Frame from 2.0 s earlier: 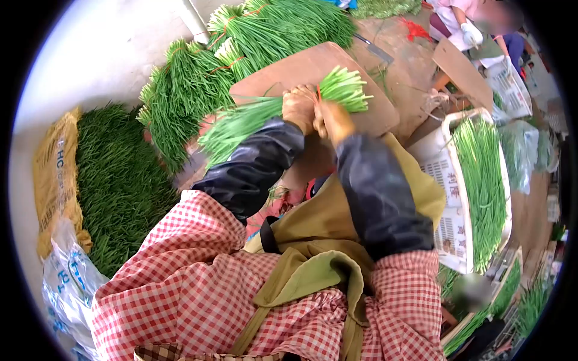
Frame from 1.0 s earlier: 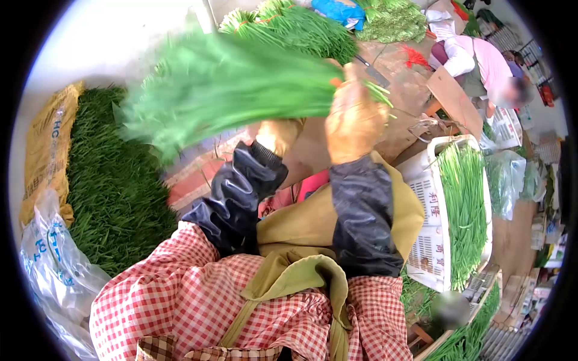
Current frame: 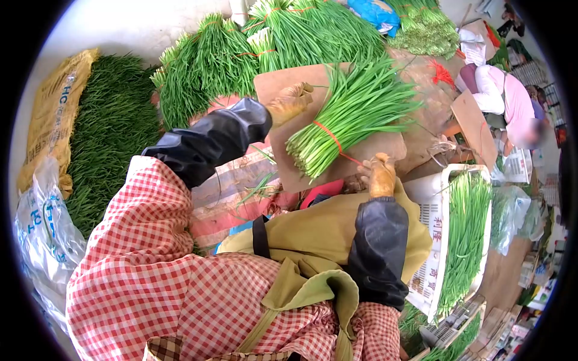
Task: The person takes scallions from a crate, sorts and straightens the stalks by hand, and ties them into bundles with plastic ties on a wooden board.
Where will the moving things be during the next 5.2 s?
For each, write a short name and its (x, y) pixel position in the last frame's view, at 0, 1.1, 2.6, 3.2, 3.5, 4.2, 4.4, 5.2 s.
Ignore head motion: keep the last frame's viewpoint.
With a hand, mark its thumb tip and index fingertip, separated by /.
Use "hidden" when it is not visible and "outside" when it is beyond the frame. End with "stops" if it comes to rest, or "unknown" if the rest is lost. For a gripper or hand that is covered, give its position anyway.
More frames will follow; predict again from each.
scallion bundle with red tie: (350, 117) (354, 120) (363, 114) (354, 122) (358, 126) (363, 122) (363, 98) (354, 94)
left hand: (311, 100)/(313, 98) (344, 100)/(340, 99) (331, 132)/(352, 93) (318, 116)/(325, 115) (322, 125)/(326, 121) (326, 133)/(339, 94) (312, 132)/(329, 87) (311, 120)/(323, 80)
right hand: (364, 155)/(364, 151) (354, 152)/(356, 153) (340, 135)/(330, 142) (323, 138)/(339, 139) (331, 143)/(340, 146) (356, 132)/(347, 139) (357, 98)/(348, 99) (331, 107)/(338, 119)

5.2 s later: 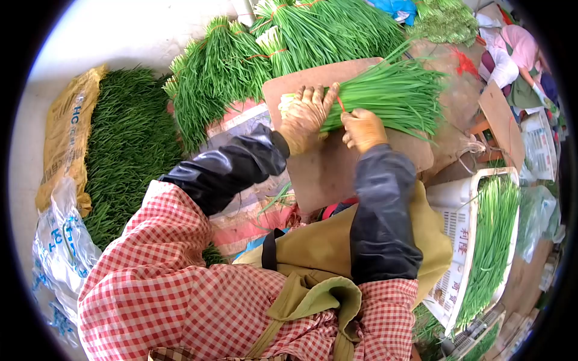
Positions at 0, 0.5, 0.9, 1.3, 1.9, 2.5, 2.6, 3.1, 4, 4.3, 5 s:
scallion bundle with red tie: (370, 97) (369, 73) (365, 68) (362, 67) (363, 69) (363, 118) (366, 119) (372, 140) (261, 28) (350, 58) hidden
left hand: (324, 129)/(333, 84) (326, 106)/(329, 58) (324, 102)/(324, 53) (324, 100)/(325, 52) (328, 97)/(328, 52) (318, 129)/(328, 82) (318, 128)/(327, 82) (332, 136)/(327, 111) (225, 5)/outside (370, 47)/(376, 28) outside
right hand: (345, 114)/(354, 127) (369, 95)/(364, 84) (348, 96)/(345, 74) (351, 103)/(355, 94) (344, 105)/(344, 96) (325, 149)/(323, 153) (322, 150)/(319, 154) (319, 144)/(315, 151) (292, 50)/(291, 49) (450, 299)/(450, 291) (328, 321)/(323, 323)

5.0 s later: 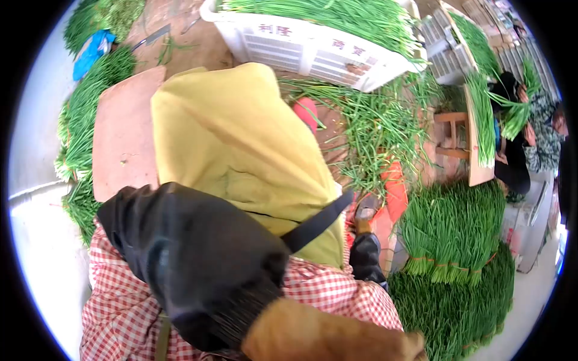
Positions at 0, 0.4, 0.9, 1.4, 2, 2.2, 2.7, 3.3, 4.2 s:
single red plastic tie: hidden hidden hidden hidden (434, 177) (429, 163) (347, 146) (187, 133) (123, 128)
bunch of red plastic ties: hidden (362, 213) (362, 213) (362, 213) (370, 199) (373, 181) (367, 142) stops
left hand: (365, 334)/(410, 328) (245, 103)/(246, 80) (218, 84)/(219, 75) (220, 83)/(223, 74) (202, 69)/(212, 57) (212, 57)/(227, 45) (243, 93)/(262, 83) (108, 134)/(138, 106) outside
right hand: (349, 208)/(351, 213) (373, 168)/(368, 174) (406, 107)/(403, 109) (354, 193)/(354, 198) (426, 167)/(422, 169) (434, 163)/(430, 163) (373, 186)/(367, 192) (195, 122)/(192, 115) outside

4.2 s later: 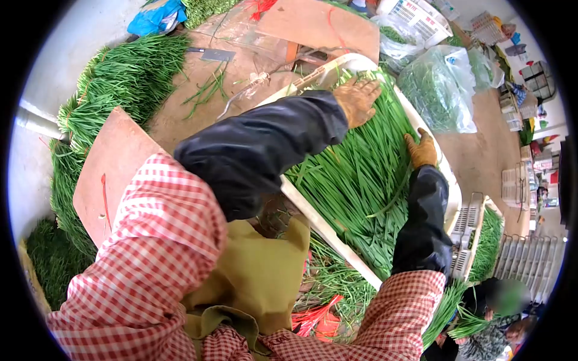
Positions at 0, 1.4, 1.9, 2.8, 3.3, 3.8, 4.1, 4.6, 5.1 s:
loose bunch of scallions: (390, 135) (399, 113) (395, 118) (417, 142) (458, 278) (391, 329) (390, 310) (362, 249) (347, 263)
left hand: (370, 110)/(377, 87) (370, 78)/(378, 77) (365, 64)/(377, 70) (371, 103)/(373, 80) (376, 154)/(377, 132) (372, 349)/(406, 308) (387, 334)/(408, 305) (361, 282)/(355, 263) (352, 274)/(349, 272)
right hand: (407, 137)/(421, 129) (406, 135)/(415, 130) (418, 112)/(439, 102) (420, 129)/(433, 120) (495, 321)/(502, 301) (431, 337)/(436, 320) (386, 322)/(412, 301) (337, 264)/(341, 256) (368, 278)/(349, 265)

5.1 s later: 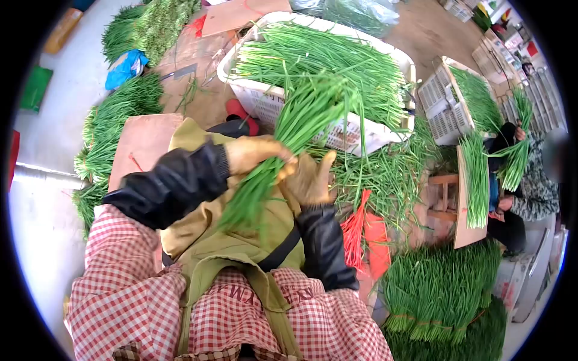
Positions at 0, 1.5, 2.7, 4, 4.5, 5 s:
loose bunch of scallions: (284, 144) (261, 184) (269, 189) (275, 184) (267, 181) (278, 171)
left hand: (295, 152)/(299, 159) (212, 208)/(240, 190) (220, 214)/(240, 200) (220, 207)/(243, 189) (219, 208)/(243, 188) (233, 199)/(247, 164)
right hand: (333, 158)/(292, 150) (367, 167)/(364, 172) (394, 146)/(400, 149) (350, 161)/(340, 166) (327, 127)/(322, 129) (333, 184)/(330, 193)

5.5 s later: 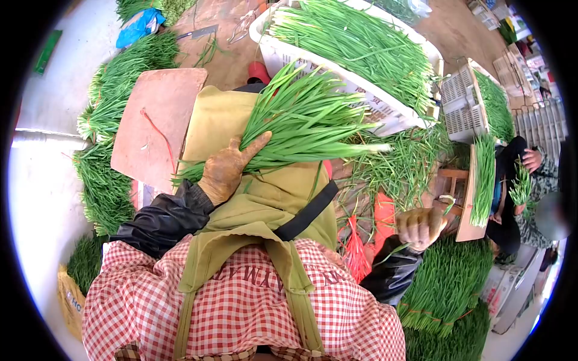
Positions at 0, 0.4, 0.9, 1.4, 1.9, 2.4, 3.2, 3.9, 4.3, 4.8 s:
loose bunch of scallions: (284, 129) (292, 129) (289, 142) (283, 157) (281, 152) (279, 154) (268, 154) (287, 150) (279, 146) (282, 144)
left hand: (234, 161)/(268, 134) (237, 167)/(267, 139) (228, 177)/(258, 158) (227, 172)/(250, 161) (227, 170)/(250, 162) (222, 176)/(247, 167) (230, 175)/(250, 159) (232, 175)/(255, 151) stops
right hand: (447, 218)/(433, 242) (365, 145)/(362, 135) (414, 157)/(402, 162) (413, 190)/(406, 194) (355, 125)/(354, 112) (407, 127)/(408, 130) (496, 167)/(492, 177) (458, 203)/(453, 204) (337, 112)/(342, 115) (357, 128)/(369, 131)

